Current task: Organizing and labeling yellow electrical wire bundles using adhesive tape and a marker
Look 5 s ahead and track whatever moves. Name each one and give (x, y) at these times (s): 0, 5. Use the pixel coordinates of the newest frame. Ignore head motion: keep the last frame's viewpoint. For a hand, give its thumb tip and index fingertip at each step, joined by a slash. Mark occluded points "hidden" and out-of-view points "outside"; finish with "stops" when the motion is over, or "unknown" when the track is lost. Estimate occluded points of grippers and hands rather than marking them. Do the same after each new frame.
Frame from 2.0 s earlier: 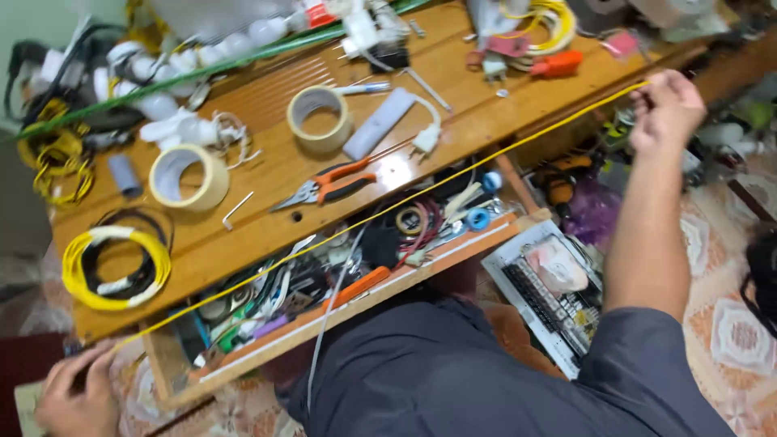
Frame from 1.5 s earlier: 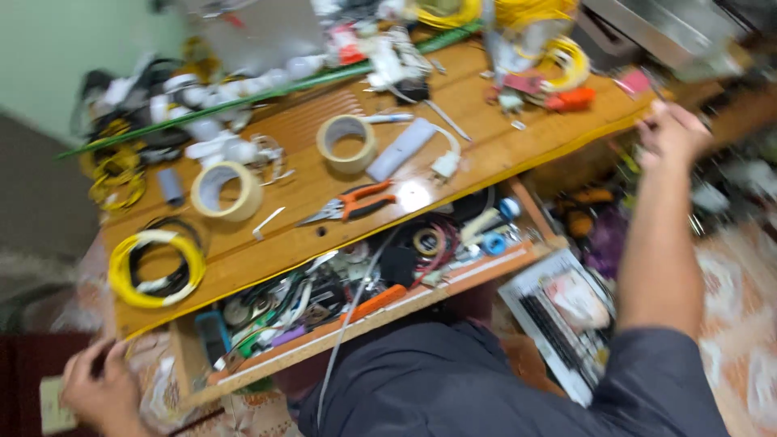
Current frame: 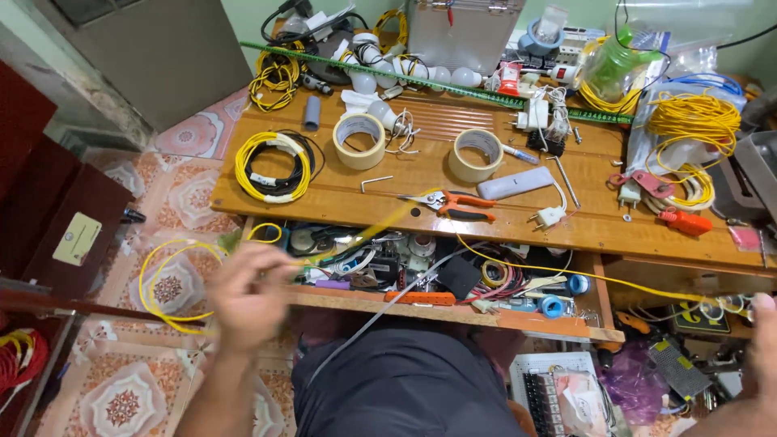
long loose yellow wire: (437, 218) (507, 252)
left hand: (297, 258)/(294, 266) (208, 212)/(208, 210)

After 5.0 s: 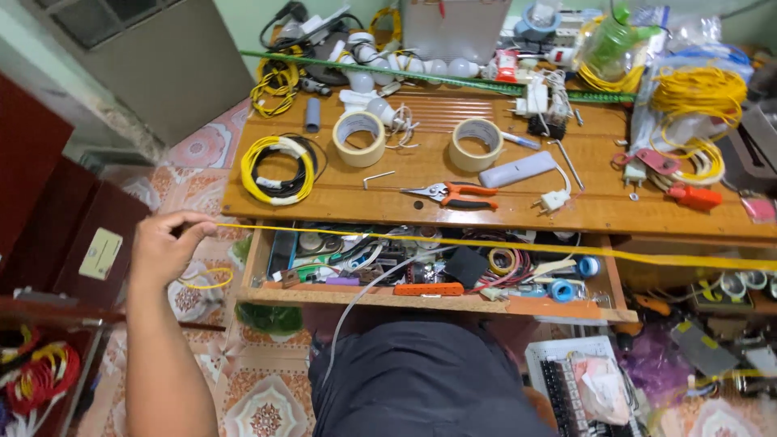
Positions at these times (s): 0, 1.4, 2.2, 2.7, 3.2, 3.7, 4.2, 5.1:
long loose yellow wire: (510, 246) (469, 240) (417, 227) (377, 338) (390, 250) (382, 226) (400, 282) (410, 276)
left hand: (212, 224)/(212, 222) (191, 224)/(190, 224) (138, 275)/(138, 277) (370, 314)/(374, 295) (352, 279)/(346, 261) (326, 230)/(325, 230) (391, 311)/(412, 301) (345, 317)/(355, 311)

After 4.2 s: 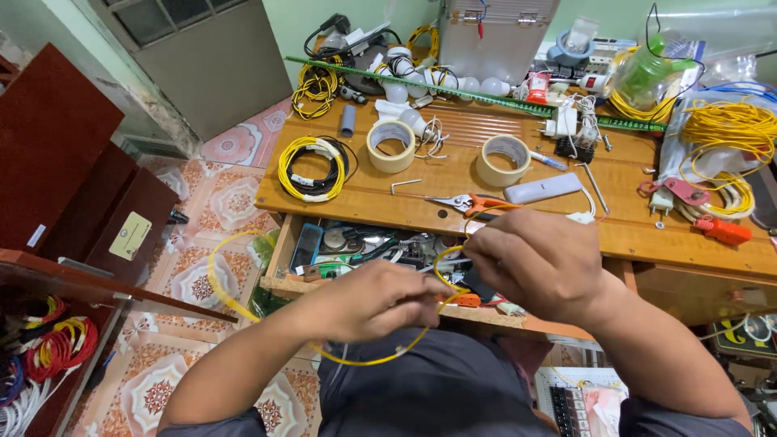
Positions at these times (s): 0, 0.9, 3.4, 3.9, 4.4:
long loose yellow wire: (447, 282) (461, 276) (526, 275) (537, 259) (528, 256)
left hand: (435, 310)/(454, 303) (398, 308)/(406, 304) (266, 229)/(273, 225) (266, 203)/(262, 199) (248, 210)/(248, 209)
right hand: (471, 248)/(471, 241) (528, 269)/(538, 253) unknown

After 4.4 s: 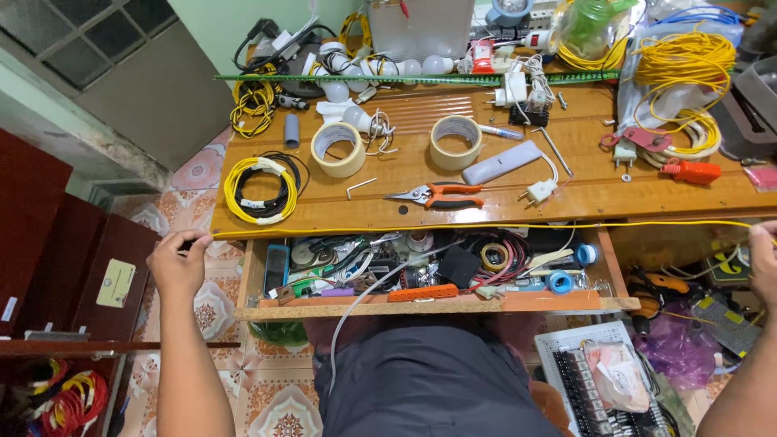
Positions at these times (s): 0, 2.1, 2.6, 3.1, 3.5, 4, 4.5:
long loose yellow wire: (498, 227) (429, 240) (429, 257) (420, 375) (518, 209) (422, 168) (422, 168)
masking tape roll: (455, 142) (455, 142) (455, 142) (455, 142) (455, 142) (444, 138) (422, 140)
left hand: (206, 238)/(205, 236) (148, 282)/(144, 271) (165, 334)/(150, 295) (174, 356)/(113, 334) (400, 182)/(401, 171) (414, 154)/(415, 130) (431, 170)/(425, 156)

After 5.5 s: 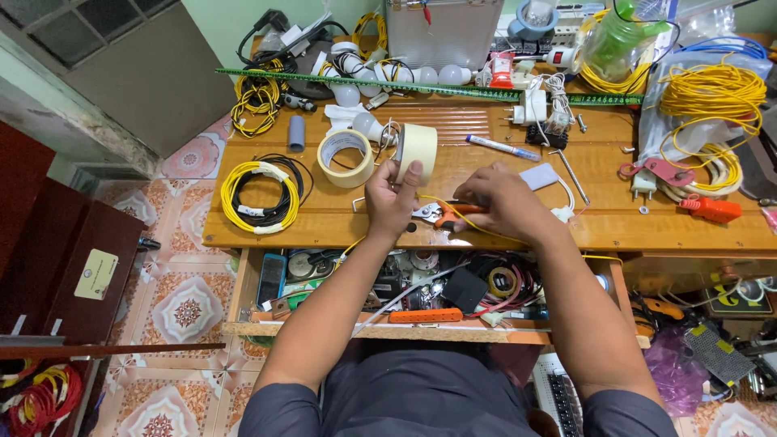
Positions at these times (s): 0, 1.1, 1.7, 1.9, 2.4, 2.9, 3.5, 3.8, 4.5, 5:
masking tape roll: (416, 154) (433, 160) (474, 200) (474, 201) (473, 203) (474, 199) (462, 184) stops
white and blue marker: (500, 147) (491, 145) (490, 128) (516, 120) (510, 136) (559, 131) (580, 151) (544, 174) (523, 182) (520, 193)
translucent marker cap: (528, 155) hidden hidden hidden hidden (525, 181) stops
orange-handled snips: (447, 215) (427, 170) stops
left hand: (414, 165)/(410, 182) (419, 173)/(427, 179) (456, 203)/(460, 214) (459, 206)/(463, 216) (460, 220)/(458, 216) (468, 222)/(447, 225) (463, 209)/(443, 212) (463, 210)/(443, 215) (464, 211)/(453, 203) (465, 214)/(456, 199)
right hand: (455, 224)/(457, 197) (504, 151)/(500, 136) (504, 137)/(501, 130) (518, 137)/(515, 121) (514, 152)/(513, 141) (539, 137)/(551, 136) (552, 138)/(562, 145) (517, 164)/(517, 161) (494, 177)/(497, 169) (493, 188)/(500, 175)

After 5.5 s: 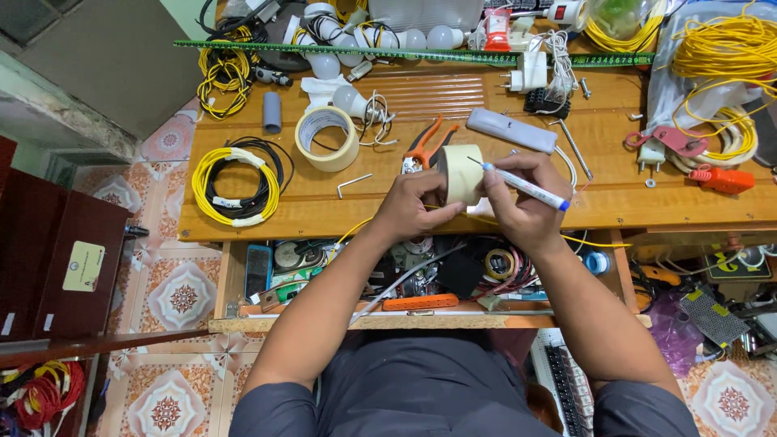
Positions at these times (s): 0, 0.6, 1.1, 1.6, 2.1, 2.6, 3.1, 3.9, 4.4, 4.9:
white and blue marker: (524, 186) (503, 210) (499, 207) (499, 210) (504, 210) (503, 207) (511, 209) (510, 203) (526, 205) (561, 147)
left hand: (462, 204)/(448, 198) (458, 200)/(440, 201) (457, 199)/(438, 200) (458, 200)/(438, 199) (461, 199)/(439, 199) (460, 201)/(438, 199) (460, 201)/(439, 198) (460, 199)/(442, 198) (463, 199)/(441, 198) (453, 192)/(443, 182)
right hand: (490, 171)/(501, 161) (472, 191)/(486, 187) (470, 187)/(482, 186) (467, 190)/(478, 190) (471, 190)/(484, 189) (472, 188)/(485, 188) (476, 187)/(489, 188) (482, 178)/(492, 183) (491, 178)/(504, 179) (555, 133)/(562, 114)

